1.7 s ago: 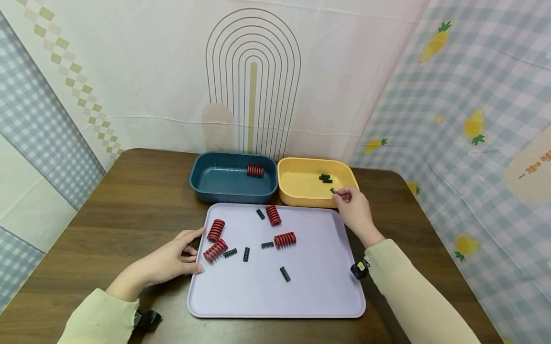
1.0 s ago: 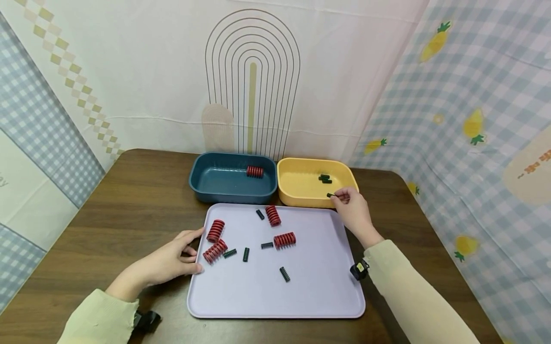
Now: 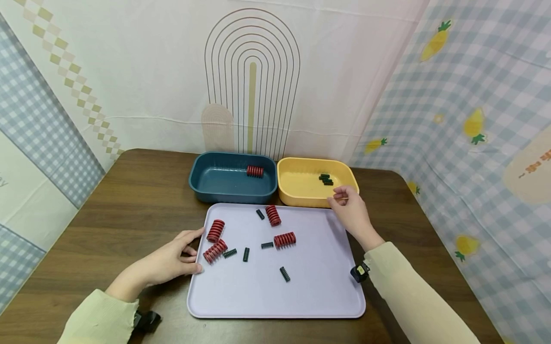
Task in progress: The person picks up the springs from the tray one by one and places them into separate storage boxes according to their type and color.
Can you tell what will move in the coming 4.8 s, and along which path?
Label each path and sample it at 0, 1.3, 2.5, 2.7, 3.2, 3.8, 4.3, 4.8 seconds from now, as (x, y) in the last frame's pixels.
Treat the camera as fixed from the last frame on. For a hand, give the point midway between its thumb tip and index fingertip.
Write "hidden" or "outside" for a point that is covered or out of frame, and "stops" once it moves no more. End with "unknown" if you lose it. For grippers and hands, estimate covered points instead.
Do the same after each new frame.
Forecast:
large red spring: (284, 240) (285, 240) (285, 221) (281, 207) (272, 192) (267, 189) (262, 184) (264, 180)
right hand: (333, 195) (289, 241) (288, 224) (285, 212) (275, 195) (271, 192) (271, 191) (276, 200)

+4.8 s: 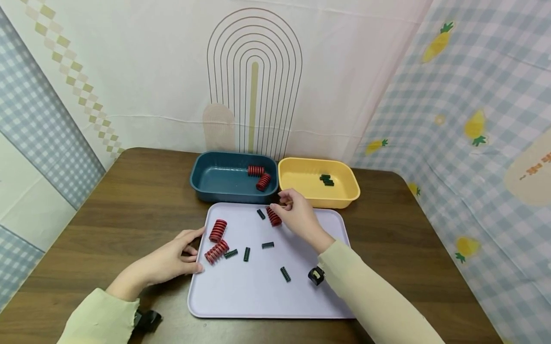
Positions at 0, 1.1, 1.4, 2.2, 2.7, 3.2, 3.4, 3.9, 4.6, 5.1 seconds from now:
large red spring: (274, 215) (274, 215) (276, 214) (281, 216) (273, 199) (265, 189) (263, 185) (269, 186) (265, 186) (265, 187)
right hand: (277, 200) (276, 217) (278, 216) (285, 221) (277, 203) (270, 192) (267, 189) (274, 189) (267, 186) (280, 191)

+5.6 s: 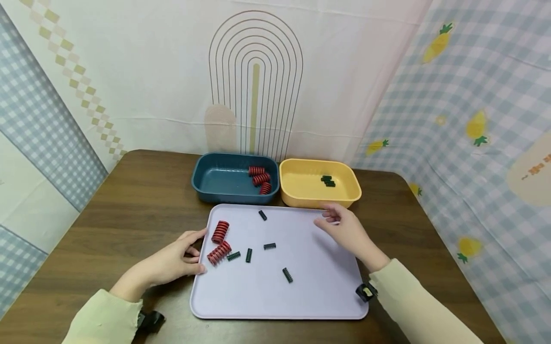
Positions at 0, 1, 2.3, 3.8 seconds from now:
large red spring: (219, 252) (219, 252) (219, 226) (214, 187)
left hand: (210, 247) (215, 246) (217, 226) (213, 184)
right hand: (319, 214) (348, 242) stops

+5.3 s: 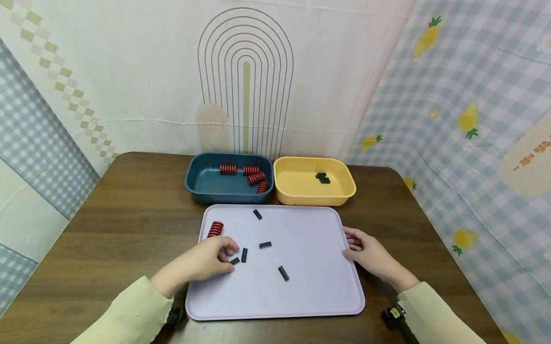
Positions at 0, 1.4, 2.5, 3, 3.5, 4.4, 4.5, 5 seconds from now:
small dark green spring: (233, 262) (254, 223) (285, 188) (285, 186) (305, 175) stops
left hand: (237, 260) (255, 223) (285, 188) (285, 191) (275, 215) (265, 247) stops

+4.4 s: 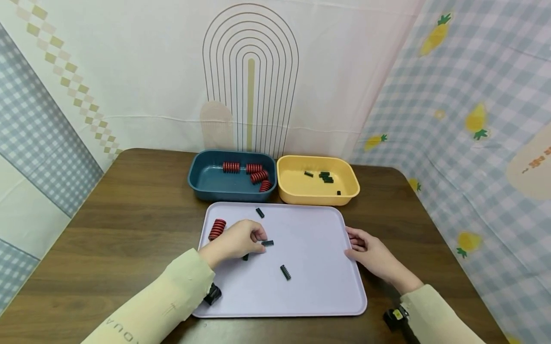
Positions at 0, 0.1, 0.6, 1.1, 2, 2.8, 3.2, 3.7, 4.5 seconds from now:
small dark green spring: (268, 243) (268, 243) (268, 243) (269, 229) (293, 183) (305, 189) (305, 189) (305, 189) hidden
left hand: (267, 245) (267, 245) (266, 243) (269, 229) (294, 186) (294, 188) (285, 204) (257, 242) (249, 254)

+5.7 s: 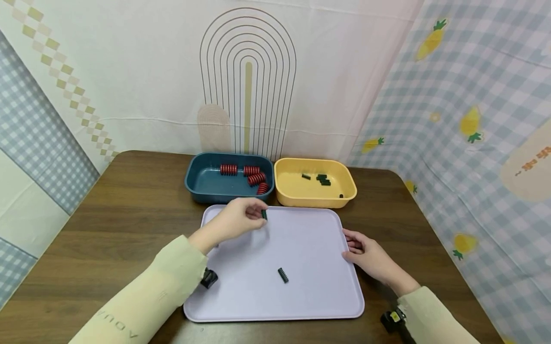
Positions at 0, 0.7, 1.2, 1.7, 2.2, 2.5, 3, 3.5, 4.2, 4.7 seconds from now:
small dark green spring: (263, 214) (291, 183) (290, 184) (300, 195) hidden hidden hidden hidden hidden hidden
left hand: (269, 216) (296, 183) (295, 185) (295, 185) (290, 186) (275, 195) (238, 217) (223, 233) stops

